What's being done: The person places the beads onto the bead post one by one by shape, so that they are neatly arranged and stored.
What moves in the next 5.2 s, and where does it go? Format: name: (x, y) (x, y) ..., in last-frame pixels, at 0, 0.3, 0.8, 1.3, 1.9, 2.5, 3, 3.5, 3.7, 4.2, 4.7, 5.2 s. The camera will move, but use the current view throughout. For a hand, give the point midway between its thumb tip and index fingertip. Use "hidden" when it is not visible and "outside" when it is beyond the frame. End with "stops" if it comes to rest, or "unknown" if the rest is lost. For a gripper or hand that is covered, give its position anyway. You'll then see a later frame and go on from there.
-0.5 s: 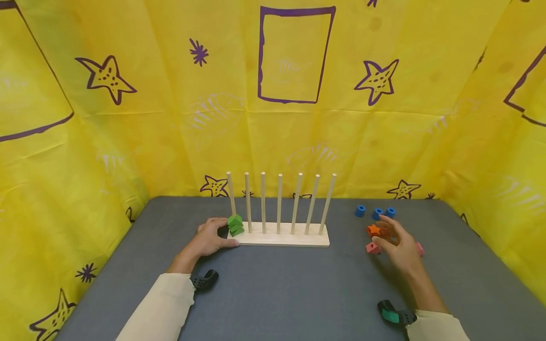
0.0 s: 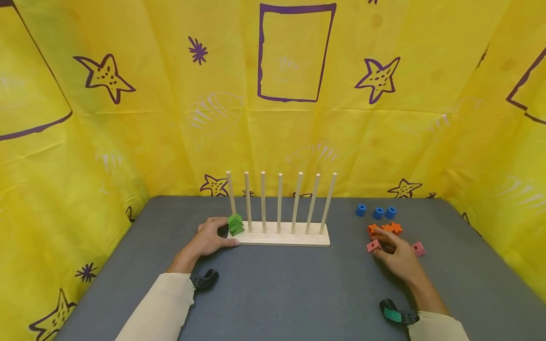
pink triangular bead: (374, 246) (374, 244) (383, 235) (385, 227) (380, 207) (353, 174) (316, 159) (280, 155) (270, 158) (264, 168) (262, 181) (263, 195)
right hand: (372, 240) (372, 239) (379, 233) (379, 224) (378, 205) (351, 171) (311, 157) (272, 154) (262, 155) (255, 165) (258, 176) (258, 190)

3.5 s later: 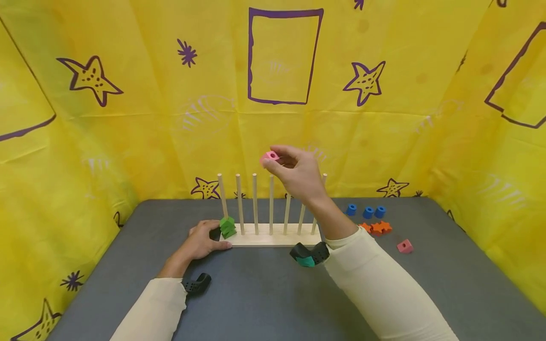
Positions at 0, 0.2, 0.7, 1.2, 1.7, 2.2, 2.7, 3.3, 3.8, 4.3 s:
pink triangular bead: (270, 157) (261, 159) (255, 170) (254, 182) (255, 197) (256, 211) (255, 221) (256, 228) stops
right hand: (263, 156) (253, 157) (247, 167) (249, 178) (249, 192) (250, 206) (251, 216) (252, 224) (254, 224) (272, 213)

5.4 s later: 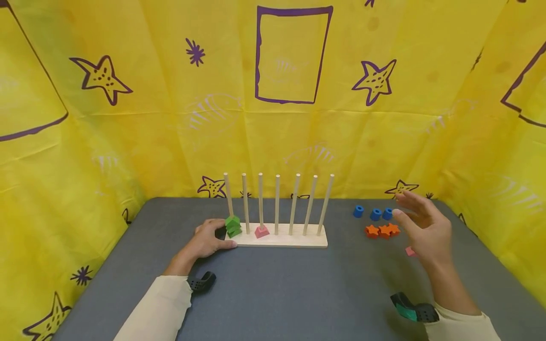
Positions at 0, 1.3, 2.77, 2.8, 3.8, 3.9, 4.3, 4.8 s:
pink triangular bead: (410, 251) (410, 251) (419, 233) (418, 232) (397, 202) (394, 199) (370, 185) (329, 168)
right hand: (399, 204) (421, 237) (415, 234) (414, 233) (396, 200) (392, 197) (368, 182) (325, 166)

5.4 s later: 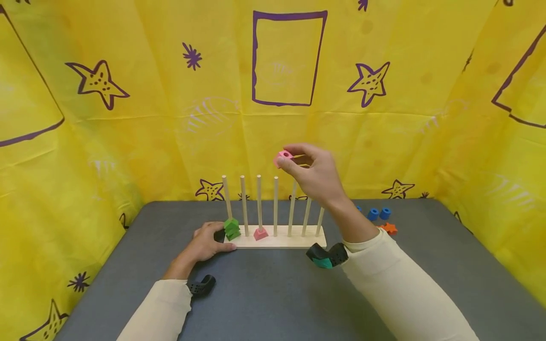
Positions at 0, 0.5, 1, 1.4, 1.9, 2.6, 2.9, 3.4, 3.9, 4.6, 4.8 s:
pink triangular bead: (283, 157) (263, 162) (258, 170) (258, 177) (260, 185) (259, 202) (260, 209) (260, 219) (261, 226) stops
right hand: (275, 157) (255, 161) (249, 169) (250, 175) (253, 181) (253, 198) (254, 205) (256, 215) (257, 222) (265, 222) (271, 223)

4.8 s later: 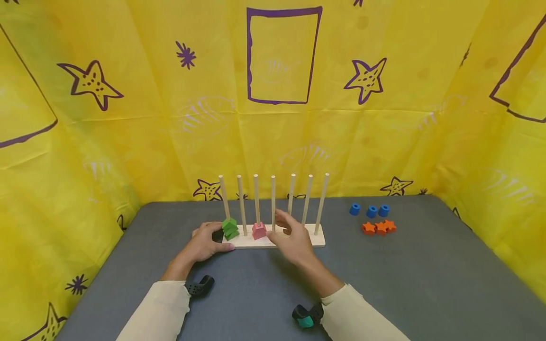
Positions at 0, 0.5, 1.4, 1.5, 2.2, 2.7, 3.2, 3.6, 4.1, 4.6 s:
orange star bead: (391, 226) (391, 226) (391, 226) (391, 226) (391, 226) (391, 226) (390, 224) (393, 221) (395, 213) (389, 199)
right hand: (268, 222) (299, 215) (380, 200) (386, 201) (401, 211) (395, 220) (389, 224) (392, 219) (391, 213) (387, 195)

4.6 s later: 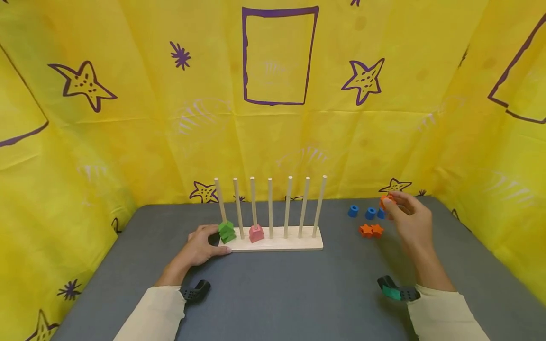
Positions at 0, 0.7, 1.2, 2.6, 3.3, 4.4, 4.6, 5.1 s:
orange star bead: (387, 202) (355, 168) (322, 158) (290, 181) (289, 201) (287, 224) (286, 228) (286, 231)
right hand: (386, 197) (353, 164) (317, 156) (287, 173) (285, 196) (282, 220) (282, 224) (283, 226)

